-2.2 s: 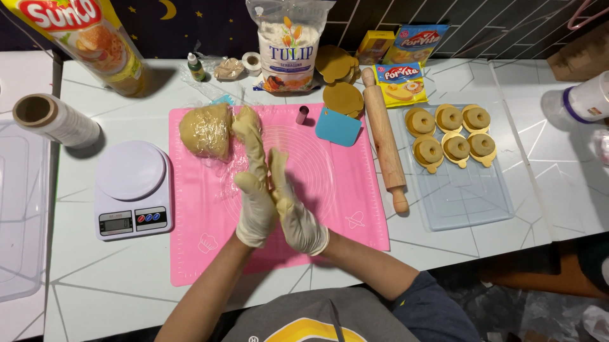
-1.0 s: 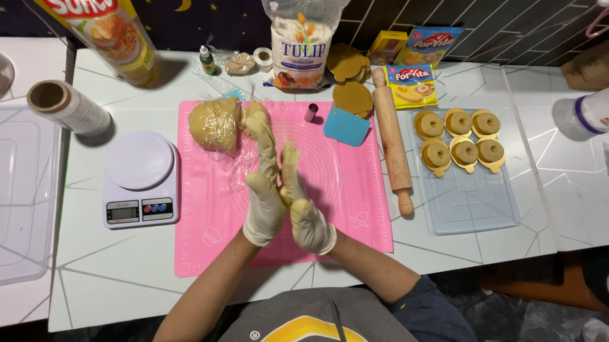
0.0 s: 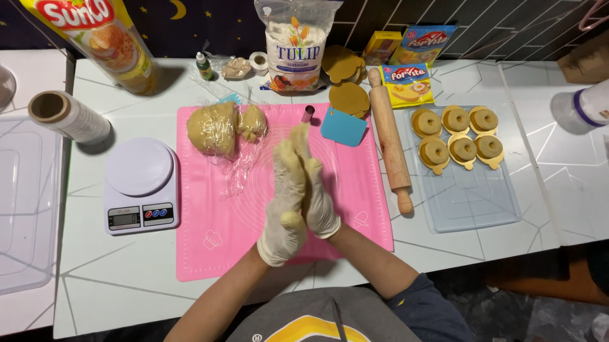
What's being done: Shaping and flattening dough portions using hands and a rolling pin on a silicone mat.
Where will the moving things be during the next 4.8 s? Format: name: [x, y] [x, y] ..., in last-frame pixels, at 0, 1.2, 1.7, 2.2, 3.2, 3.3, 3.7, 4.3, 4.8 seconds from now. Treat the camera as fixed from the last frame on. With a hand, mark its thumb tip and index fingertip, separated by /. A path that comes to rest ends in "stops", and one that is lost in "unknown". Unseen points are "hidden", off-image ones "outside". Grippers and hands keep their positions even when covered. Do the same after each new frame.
small yellow dough portion: [305, 195] [289, 189] [291, 169] [275, 174] [285, 178] stops
left hand: [282, 211]/[294, 151] [266, 187]/[276, 142] [252, 156]/[271, 140] [272, 162]/[275, 168] [280, 180]/[276, 164] [282, 184]/[277, 166] [291, 181]/[281, 159] [286, 190]/[275, 166] [269, 183]/[266, 166]
right hand: [288, 195]/[284, 152] [283, 177]/[277, 145] [274, 186]/[286, 147] [274, 192]/[283, 158] [281, 192]/[285, 157] [283, 191]/[286, 158] [289, 182]/[291, 156] [295, 187]/[283, 167] [290, 193]/[274, 170]

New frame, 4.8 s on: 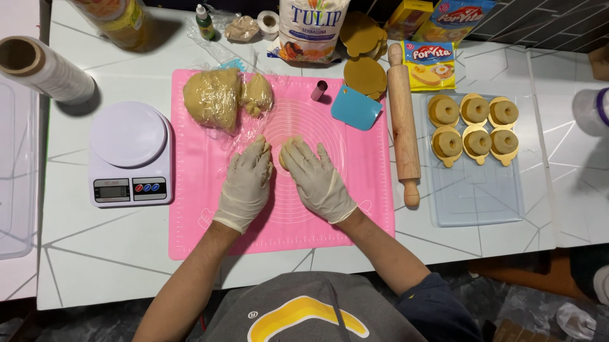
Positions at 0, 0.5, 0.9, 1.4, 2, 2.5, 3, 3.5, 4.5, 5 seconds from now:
left hand: [272, 164]/[271, 145] [279, 165]/[280, 142] [313, 180]/[297, 146] [319, 185]/[300, 146] [282, 168]/[273, 138] [270, 170]/[269, 140] [268, 171]/[267, 141] [271, 169]/[269, 141] [298, 180]/[294, 149] [291, 182]/[292, 150]
right hand: [295, 177]/[280, 151] [304, 170]/[287, 142] [328, 155]/[312, 127] [325, 156]/[308, 136] [306, 165]/[291, 140] [294, 175]/[281, 145] [289, 176]/[278, 146] [278, 183]/[274, 152] [298, 175]/[297, 144] [292, 182]/[291, 151]

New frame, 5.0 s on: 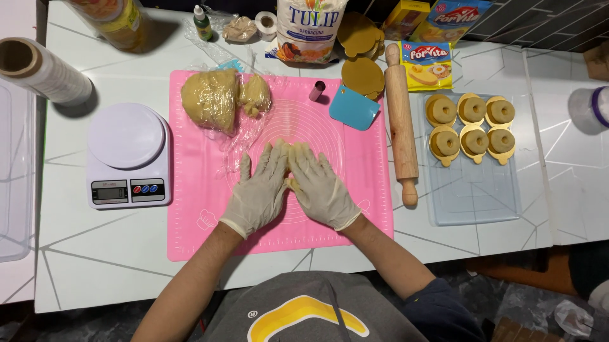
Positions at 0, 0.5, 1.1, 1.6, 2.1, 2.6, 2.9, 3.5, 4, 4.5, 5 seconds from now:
left hand: [290, 183]/[290, 151] [284, 189]/[290, 156] [262, 164]/[264, 135] [263, 167]/[267, 138] [267, 168]/[274, 137] [291, 182]/[290, 153] [297, 190]/[291, 159] [282, 177]/[280, 147] [267, 172]/[266, 142] [262, 171]/[260, 139] [263, 175]/[264, 139]
right hand: [290, 182]/[289, 152] [287, 193]/[291, 160] [277, 174]/[279, 143] [270, 188]/[271, 148] [277, 189]/[278, 153] [301, 184]/[291, 157] [303, 181]/[293, 156] [290, 177]/[290, 147] [281, 175]/[281, 143] [268, 192]/[270, 152] [274, 195]/[275, 157]

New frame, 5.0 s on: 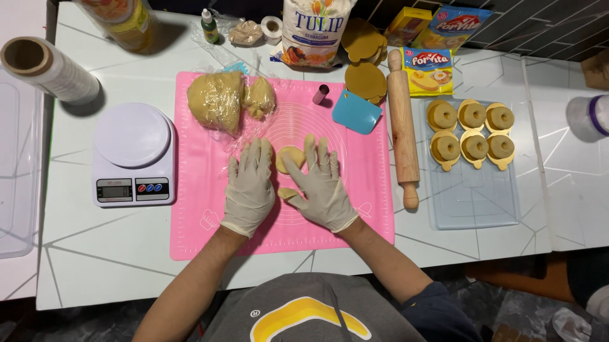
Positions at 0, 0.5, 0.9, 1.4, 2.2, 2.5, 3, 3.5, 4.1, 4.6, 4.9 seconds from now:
left hand: [266, 176]/[268, 140] [286, 183]/[294, 152] [300, 188]/[301, 156] [280, 176]/[277, 145] [269, 178]/[264, 142] [267, 176]/[263, 139] [267, 177]/[264, 141] [276, 184]/[294, 150] [275, 181]/[287, 149] [290, 185]/[302, 155] [291, 184]/[302, 158]
right hand: [277, 195]/[279, 158] [287, 198]/[296, 160] [292, 178]/[307, 140] [286, 183]/[296, 145] [273, 184]/[280, 143] [274, 185]/[275, 148] [279, 190]/[278, 157] [287, 196]/[295, 161] [279, 189]/[297, 151] [303, 169]/[321, 140] [299, 178]/[306, 145]

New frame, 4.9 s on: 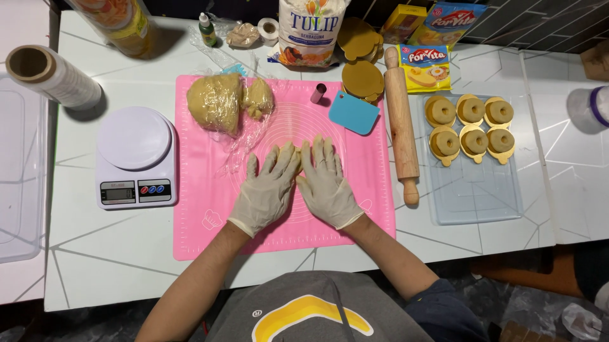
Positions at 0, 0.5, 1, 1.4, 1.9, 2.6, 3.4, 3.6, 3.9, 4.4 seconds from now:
left hand: [291, 182]/[301, 156] [283, 175]/[284, 144] [278, 171]/[274, 141] [275, 172]/[272, 142] [265, 174]/[262, 139] [264, 175]/[260, 138] [280, 175]/[293, 147] [281, 175]/[293, 148] [275, 174]/[287, 145] [274, 174]/[288, 145]
right hand: [299, 176]/[304, 143] [296, 178]/[306, 145] [291, 177]/[300, 144] [281, 173]/[292, 134] [275, 179]/[280, 142] [272, 188]/[270, 153] [287, 192]/[296, 161] [287, 192]/[299, 156] [281, 191]/[298, 152] [281, 190]/[304, 151]

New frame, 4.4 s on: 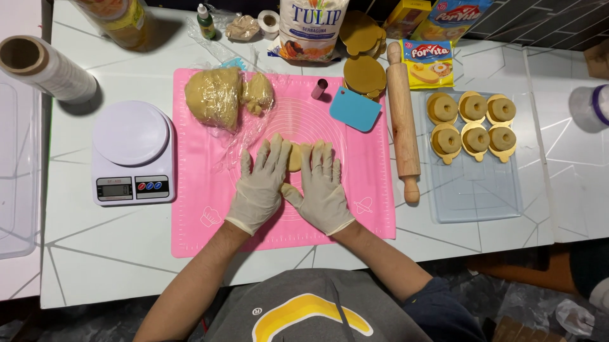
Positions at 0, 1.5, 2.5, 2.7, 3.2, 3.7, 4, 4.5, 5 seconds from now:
left hand: [275, 172]/[289, 143] [265, 168]/[262, 135] [263, 171]/[263, 133] [265, 175]/[270, 136] [271, 170]/[278, 136] [275, 164]/[280, 137] [278, 165]/[283, 140] [282, 166]/[289, 140] [290, 180]/[298, 149]
right hand: [281, 188]/[305, 149] [276, 177]/[286, 136] [279, 191]/[280, 158] [282, 196]/[283, 162] [283, 191]/[294, 155] [281, 190]/[295, 154] [280, 185]/[293, 148] [284, 189]/[300, 151] [289, 186]/[307, 149]

